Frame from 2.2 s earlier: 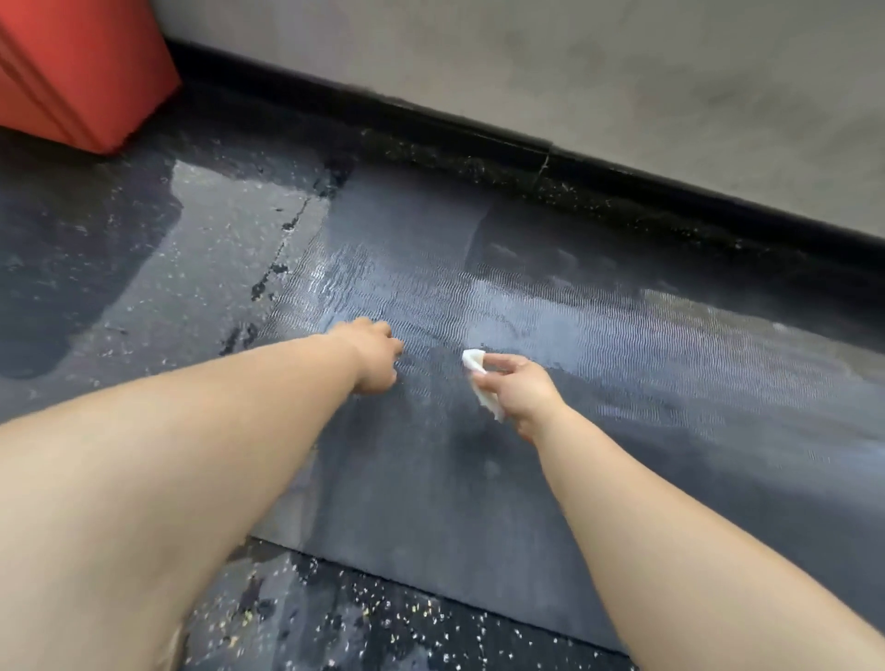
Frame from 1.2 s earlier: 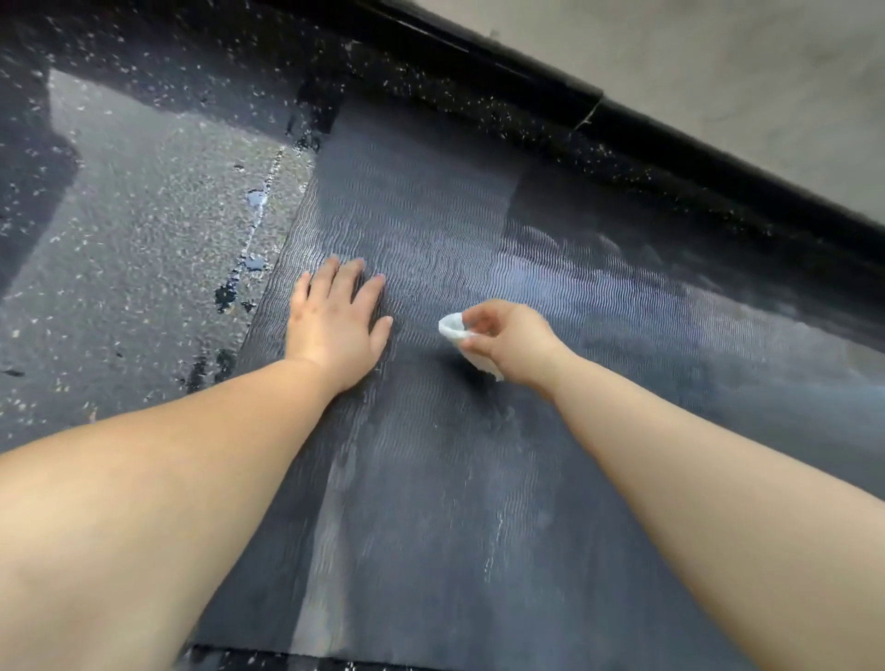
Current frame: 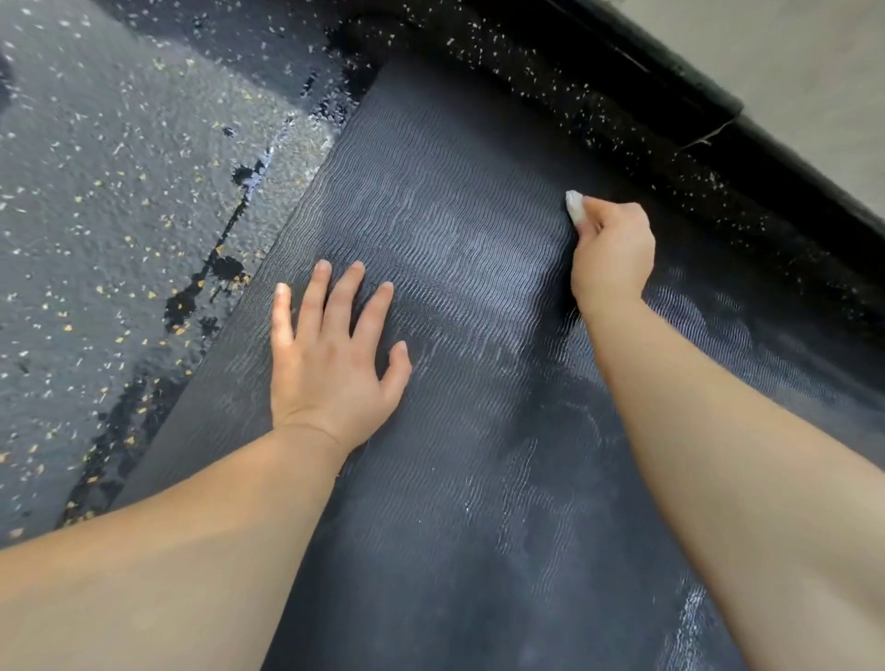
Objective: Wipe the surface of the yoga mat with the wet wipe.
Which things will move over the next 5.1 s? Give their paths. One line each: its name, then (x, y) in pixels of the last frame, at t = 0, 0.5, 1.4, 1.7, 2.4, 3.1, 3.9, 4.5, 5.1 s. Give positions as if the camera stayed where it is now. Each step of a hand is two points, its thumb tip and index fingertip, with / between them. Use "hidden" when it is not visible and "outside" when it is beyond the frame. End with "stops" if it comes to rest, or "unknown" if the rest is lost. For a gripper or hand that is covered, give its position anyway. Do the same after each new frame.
white wet wipe: (577, 209) (555, 200) (603, 152) (489, 309) (427, 322) (407, 264) (413, 146) (356, 167) (365, 123)
right hand: (587, 199)/(586, 193) (580, 201)/(556, 179) (603, 140)/(607, 134) (512, 317)/(494, 302) (445, 323)/(431, 314) (425, 279)/(407, 265) (422, 136)/(408, 131) (362, 161)/(356, 157) (376, 114)/(374, 114)

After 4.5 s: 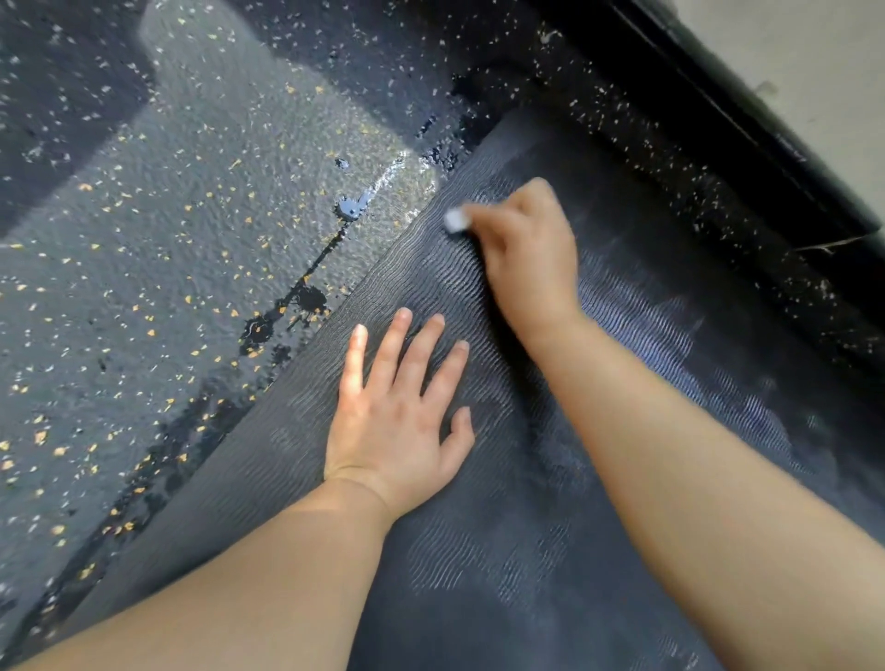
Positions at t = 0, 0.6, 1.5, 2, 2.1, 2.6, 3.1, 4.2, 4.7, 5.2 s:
white wet wipe: (456, 220) (474, 176) (563, 273) (604, 312) (560, 363) (479, 486) (309, 660) (483, 345) (345, 462) (264, 490)
left hand: (458, 409)/(445, 351) (458, 411)/(445, 352) (459, 405)/(441, 344) (451, 400)/(452, 333) (454, 399)/(455, 330) (373, 500)/(402, 432) (264, 615)/(343, 526) (201, 650)/(256, 564) (207, 637)/(252, 566) (178, 656)/(241, 575)
right hand: (465, 216)/(458, 209) (489, 170)/(484, 168) (579, 283)/(566, 266) (634, 325)/(612, 302) (584, 376)/(568, 359) (498, 499)/(483, 483) outside (500, 352)/(502, 330) (360, 477)/(351, 456) (276, 510)/(262, 484)

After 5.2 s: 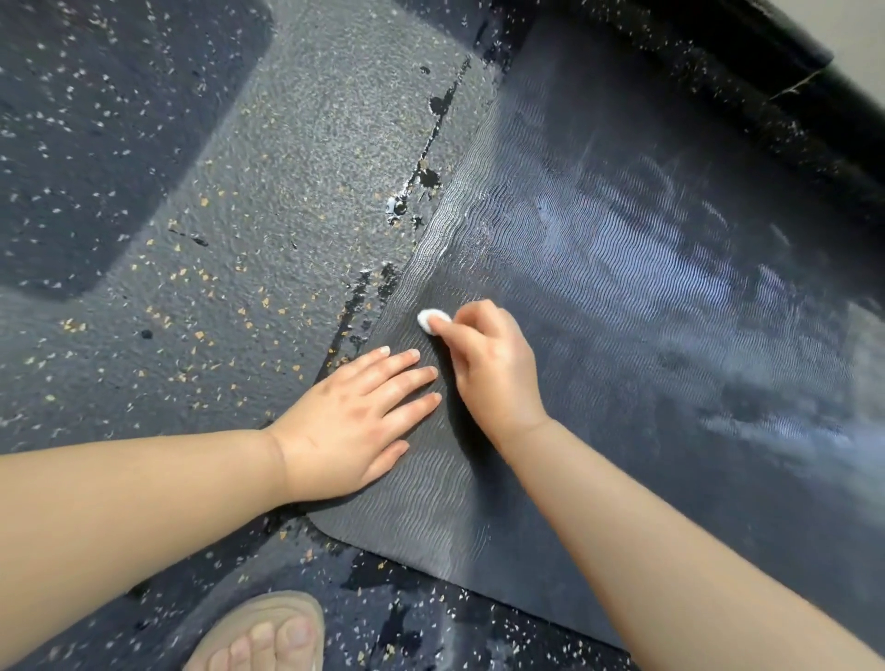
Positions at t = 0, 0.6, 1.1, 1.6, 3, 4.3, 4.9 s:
white wet wipe: (433, 321) (420, 284) (440, 215) (478, 276) (590, 309) (562, 446) (454, 525)
left hand: (406, 441)/(423, 395) (388, 454)/(414, 412) (380, 452)/(404, 418) (327, 488)/(355, 462) (392, 497)/(426, 459) (423, 488)/(432, 447) (398, 462)/(406, 415)
right hand: (445, 333)/(430, 317) (434, 299)/(420, 283) (453, 227)/(443, 220) (499, 277)/(486, 272) (613, 318)/(595, 305) (584, 458)/(564, 453) (477, 530)/(460, 523)

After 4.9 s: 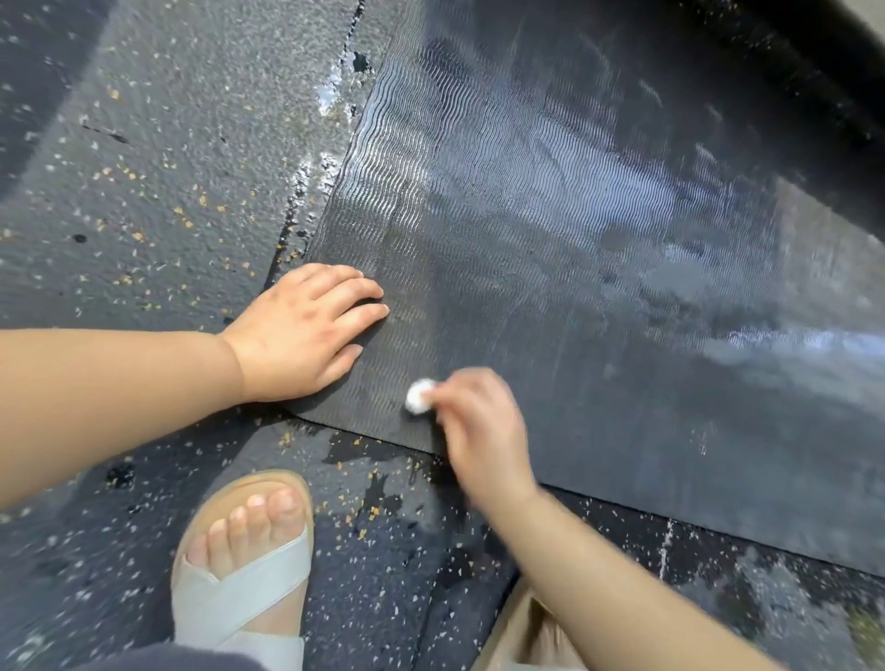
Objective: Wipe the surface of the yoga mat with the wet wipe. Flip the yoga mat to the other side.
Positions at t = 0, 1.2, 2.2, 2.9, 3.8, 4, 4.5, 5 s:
white wet wipe: (420, 396) (332, 399) (300, 309) (276, 452) (435, 353) (408, 453) (194, 148) (135, 141)
dark gray yoga mat: (705, 297) (705, 297) (705, 297) (705, 297) (705, 297) (705, 297) (705, 297) (655, 268)
left hand: (360, 343)/(366, 307) (298, 282)/(317, 256) (341, 195)/(376, 169) (322, 267)/(349, 241) (354, 345)/(377, 324) (409, 389)/(409, 342) (175, 166)/(177, 138) (318, 277)/(294, 260)
right hand: (442, 396)/(425, 394) (363, 395)/(336, 392) (322, 325)/(302, 314) (310, 451)/(284, 450) (449, 357)/(432, 354) (405, 417)/(397, 421) (335, 282)/(336, 264) (344, 300)/(336, 285)

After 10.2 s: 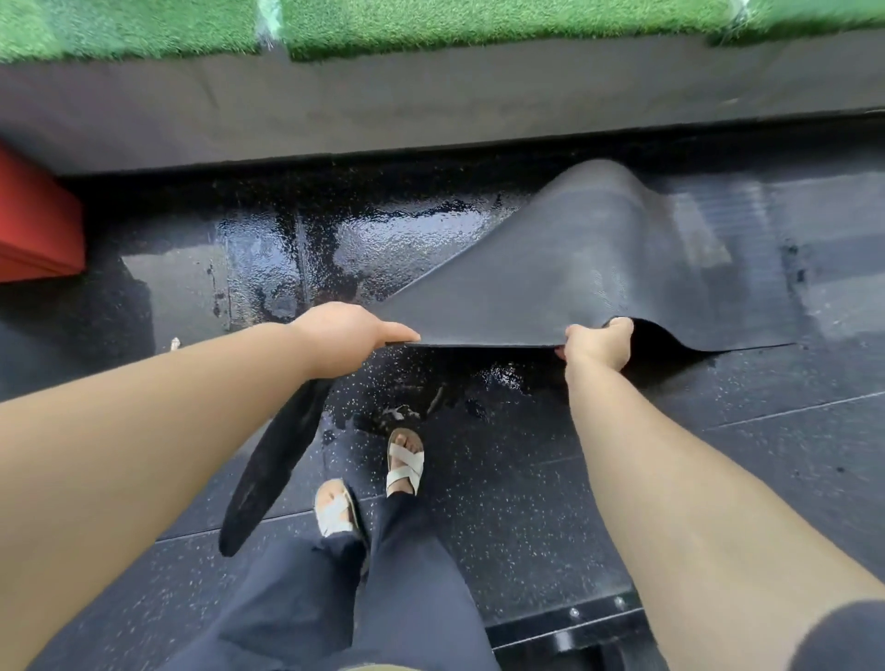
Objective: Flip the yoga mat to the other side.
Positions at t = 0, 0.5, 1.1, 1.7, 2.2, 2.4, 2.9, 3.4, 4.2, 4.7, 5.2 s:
dark gray yoga mat: (553, 270) (492, 372) (393, 269) (387, 255) (465, 253) (483, 252) (555, 301) (481, 331) (474, 264) (409, 268) (377, 310)
left hand: (349, 325)/(423, 327) (309, 330)/(354, 334) (242, 271)/(262, 256) (296, 233)/(291, 236) (419, 227)/(429, 225) (422, 244)/(432, 245) (454, 320)/(464, 323) (440, 239)/(438, 237) (406, 242)/(400, 217) (344, 365)/(339, 362) (281, 409)/(279, 410)
right hand: (572, 335)/(595, 328) (533, 309)/(548, 307) (323, 284)/(339, 270) (407, 249)/(404, 228) (470, 263)/(480, 240) (548, 281)/(537, 313) (622, 340)/(649, 328) (557, 192)/(568, 170) (477, 165)/(451, 143) (389, 353)/(389, 346) (375, 372)/(382, 383)

